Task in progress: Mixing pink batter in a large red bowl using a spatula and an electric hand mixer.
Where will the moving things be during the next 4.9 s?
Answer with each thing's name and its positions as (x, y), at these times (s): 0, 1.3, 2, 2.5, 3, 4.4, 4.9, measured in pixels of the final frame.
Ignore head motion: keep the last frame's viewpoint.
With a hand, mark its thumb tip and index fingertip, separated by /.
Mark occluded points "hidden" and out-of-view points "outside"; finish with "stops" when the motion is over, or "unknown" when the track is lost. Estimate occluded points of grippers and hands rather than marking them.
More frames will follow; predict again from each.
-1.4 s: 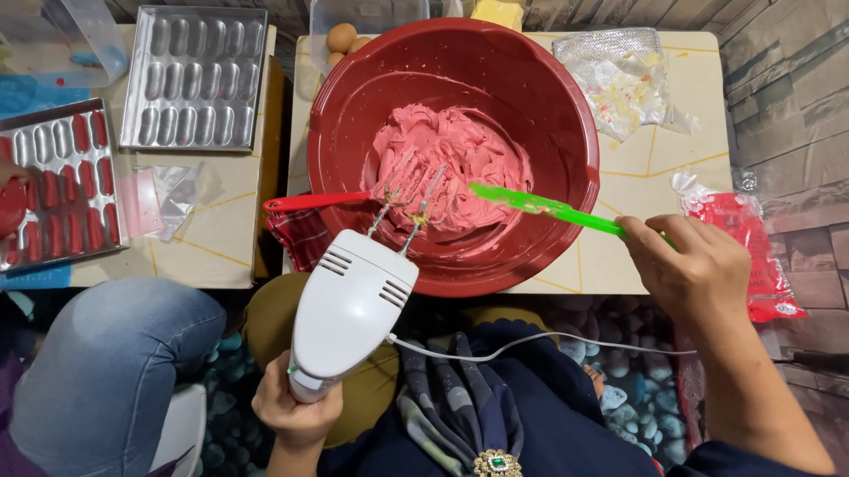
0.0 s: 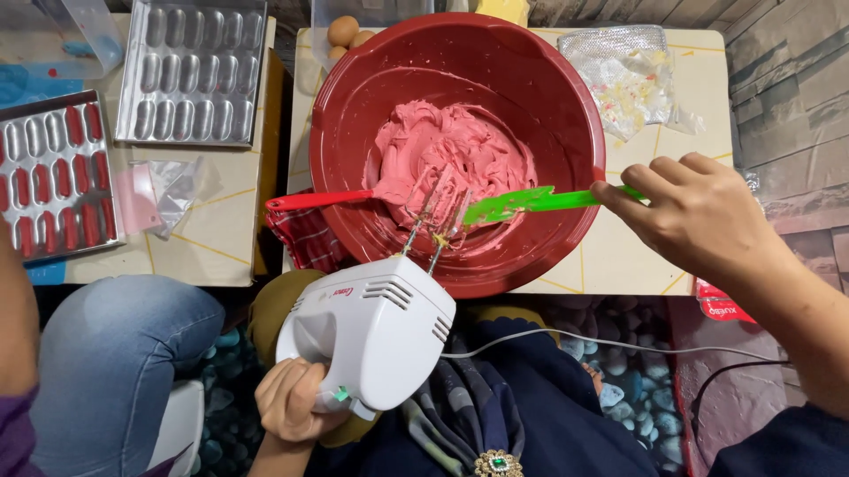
white electric hand mixer: (371, 334) (335, 300) (329, 306) (335, 297) (341, 298) (340, 299) (333, 299)
green spatula: (550, 201) (515, 209) (535, 184) (505, 238) (505, 225) (488, 229) (517, 217)
left hand: (360, 380)/(324, 366) (313, 341)/(298, 324) (305, 346)/(291, 327) (299, 337)/(299, 323) (307, 338)/(307, 325) (309, 336)/(303, 322) (307, 338)/(300, 323)
right hand: (620, 194)/(606, 179) (553, 254)/(555, 230) (588, 230)/(591, 213) (563, 261)/(557, 243) (553, 253)/(547, 230) (533, 256)/(526, 236) (557, 256)/(555, 235)

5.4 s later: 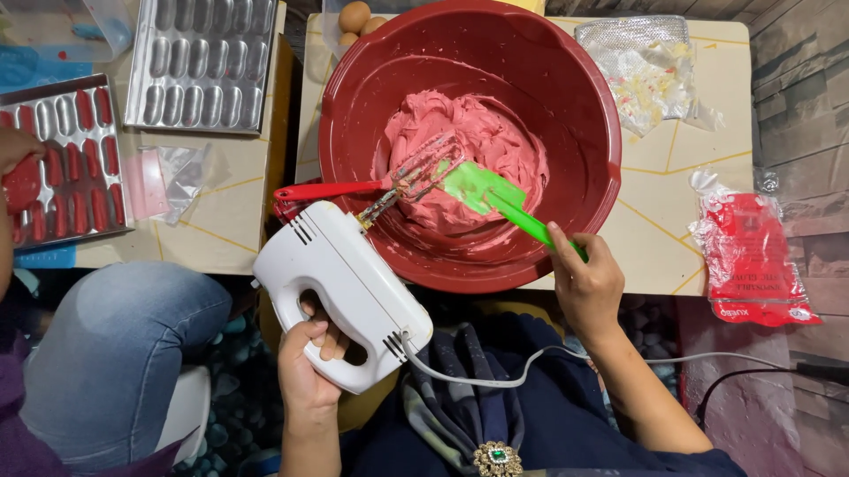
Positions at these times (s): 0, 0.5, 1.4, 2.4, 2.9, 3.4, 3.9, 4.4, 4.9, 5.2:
white electric hand mixer: (345, 291) (330, 292) (375, 316) (375, 312) (385, 327) (388, 331) (387, 336) (384, 327) (381, 320) (385, 328)
green spatula: (512, 212) (558, 174) (514, 214) (529, 198) (510, 209) (530, 185) (549, 215) (518, 214) (546, 220) (591, 195)
left hand: (319, 329)/(308, 313) (320, 348)/(298, 329) (368, 374)/(329, 353) (351, 370)/(326, 349) (383, 371)/(348, 353) (385, 375)/(350, 359) (379, 380)/(348, 364) (378, 379)/(343, 356) (370, 372)/(331, 349) (379, 375)/(345, 354)
right hand: (555, 246)/(553, 223) (609, 224)/(610, 210) (596, 235)/(577, 213) (592, 231)/(582, 209) (592, 221)/(576, 201) (602, 188)/(591, 173) (650, 205)/(623, 198) (588, 226)/(563, 200) (621, 234)/(603, 218) (686, 208)/(675, 203)

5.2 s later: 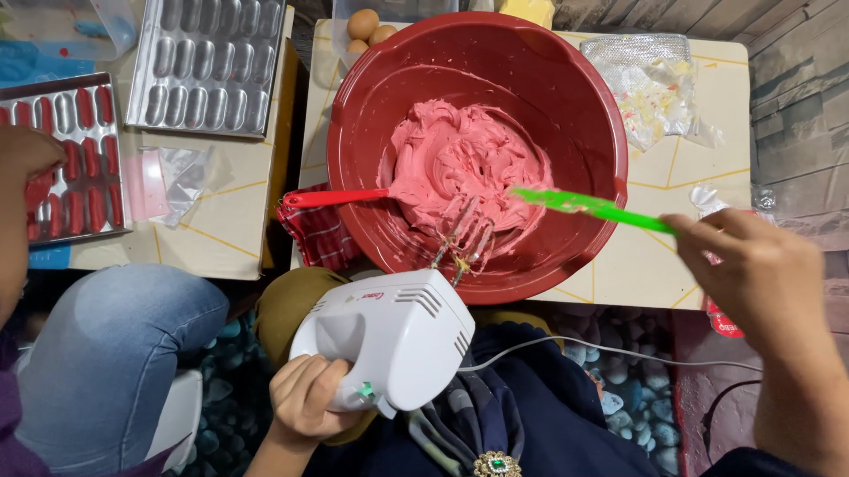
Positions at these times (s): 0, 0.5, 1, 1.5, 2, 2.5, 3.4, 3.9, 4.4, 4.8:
white electric hand mixer: (387, 337) (382, 337) (383, 335) (384, 335) (383, 336) (382, 336) (337, 288) (329, 284) stops
green spatula: (594, 208) (553, 205) (525, 206) (528, 174) (545, 168) (488, 171) (572, 168) (514, 238) (514, 224) (542, 222)
left hand: (381, 384)/(347, 362) (365, 370)/(365, 364) (370, 370)/(362, 361) (375, 367)/(363, 358) (371, 364)/(366, 357) (371, 365)/(363, 357) (316, 341)/(292, 301) (301, 325)/(295, 304) stops
right hand: (688, 224)/(677, 218) (647, 193)/(624, 185) (595, 204)/(570, 183) (587, 200)/(573, 186) (622, 176)/(611, 166) (567, 152)/(545, 145) (627, 211)/(621, 194) (574, 265)/(564, 260) (568, 251)/(558, 253) (595, 256)/(596, 245)

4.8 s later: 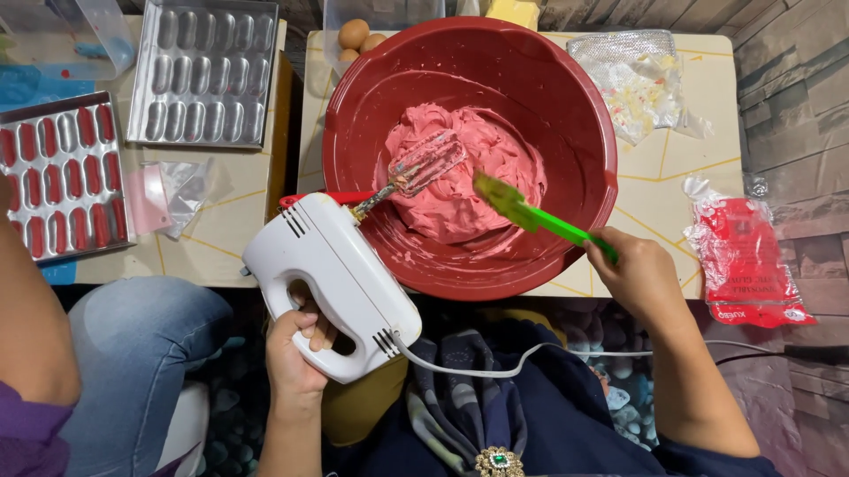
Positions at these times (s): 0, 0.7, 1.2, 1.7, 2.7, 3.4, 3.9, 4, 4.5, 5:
white electric hand mixer: (334, 282) (342, 297) (366, 306) (365, 305) (379, 308) (385, 312) (389, 318) (385, 318) (339, 282) (352, 281)
green spatula: (539, 216) (579, 179) (548, 187) (555, 208) (537, 220) (581, 210) (549, 195) (569, 169) (561, 188) (502, 238)
left hand: (307, 320)/(300, 302) (322, 362)/(295, 320) (339, 377)/(315, 347) (337, 373)/(316, 344) (347, 366)/(324, 342) (349, 375)/(330, 349) (372, 360)/(365, 339) (371, 358)/(360, 339) (316, 328)/(300, 282) (316, 315)/(313, 316)
right hand: (592, 247)/(594, 237) (671, 205)/(653, 187) (632, 188)/(609, 177) (643, 220)/(622, 203) (609, 239)/(595, 217) (637, 253)/(632, 226) (627, 193)/(617, 171) (633, 174)/(631, 157) (616, 232)/(602, 206) (552, 278)/(539, 257)

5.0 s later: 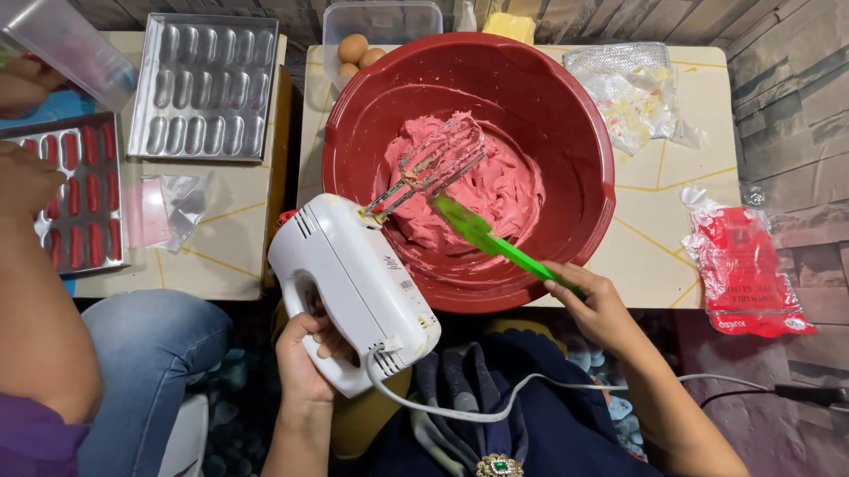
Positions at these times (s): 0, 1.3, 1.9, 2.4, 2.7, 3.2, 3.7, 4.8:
white electric hand mixer: (353, 289) (358, 293) (353, 294) (356, 294) (348, 301) (351, 307) (362, 307) (377, 310)
green spatula: (501, 246) (550, 201) (527, 189) (547, 205) (580, 178) (590, 193) (573, 208) (579, 195)
left hand: (317, 324)/(313, 324) (314, 327)/(313, 325) (308, 325)/(309, 318) (311, 325)/(329, 313) (315, 334)/(315, 319) (335, 348)/(327, 327) (346, 356)/(337, 323) (344, 370)/(318, 341)
right hand: (551, 286)/(538, 265) (598, 248)/(590, 232) (572, 224)/(564, 206) (594, 232)/(590, 217) (625, 236)/(622, 223) (682, 220)/(658, 202) (655, 216)/(632, 205) (662, 241)/(650, 220)

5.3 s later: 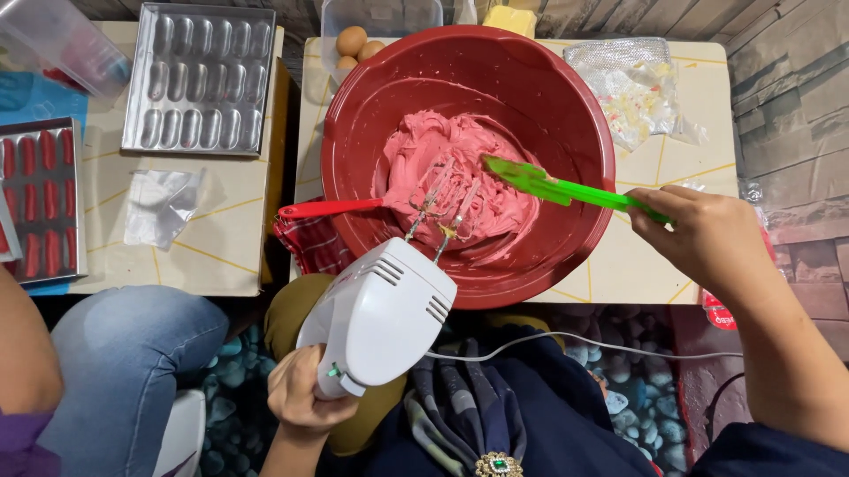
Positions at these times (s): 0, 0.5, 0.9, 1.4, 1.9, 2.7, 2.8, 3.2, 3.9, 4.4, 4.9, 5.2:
white electric hand mixer: (379, 313) (373, 309) (362, 306) (319, 298) (337, 304) (349, 304) (349, 302) (346, 300) stops
green spatula: (568, 189) (554, 175) (566, 188) (556, 196) (519, 235) (521, 231) (524, 230) (544, 218) (515, 224) (537, 222) (519, 227) (504, 235)
left hand: (364, 374)/(324, 347) (351, 379)/(317, 347) (335, 368)/(304, 337) (307, 356)/(287, 321) (303, 345)/(307, 333) (314, 341)/(315, 333) (313, 340)/(313, 333) (310, 339)/(308, 324) (309, 337)/(309, 323) (307, 334)/(306, 333) (312, 334)/(309, 321) (322, 333)/(317, 321)
right hand: (644, 212)/(637, 196) (608, 214)/(611, 205) (617, 231)/(624, 221) (613, 251)/(610, 225) (581, 269)/(576, 252) (576, 256)/(567, 244) (578, 253)/(570, 243) (604, 253)/(598, 247) (566, 248)/(558, 246) (593, 259)/(588, 249) (573, 264)/(571, 250) (573, 254)/(561, 253)

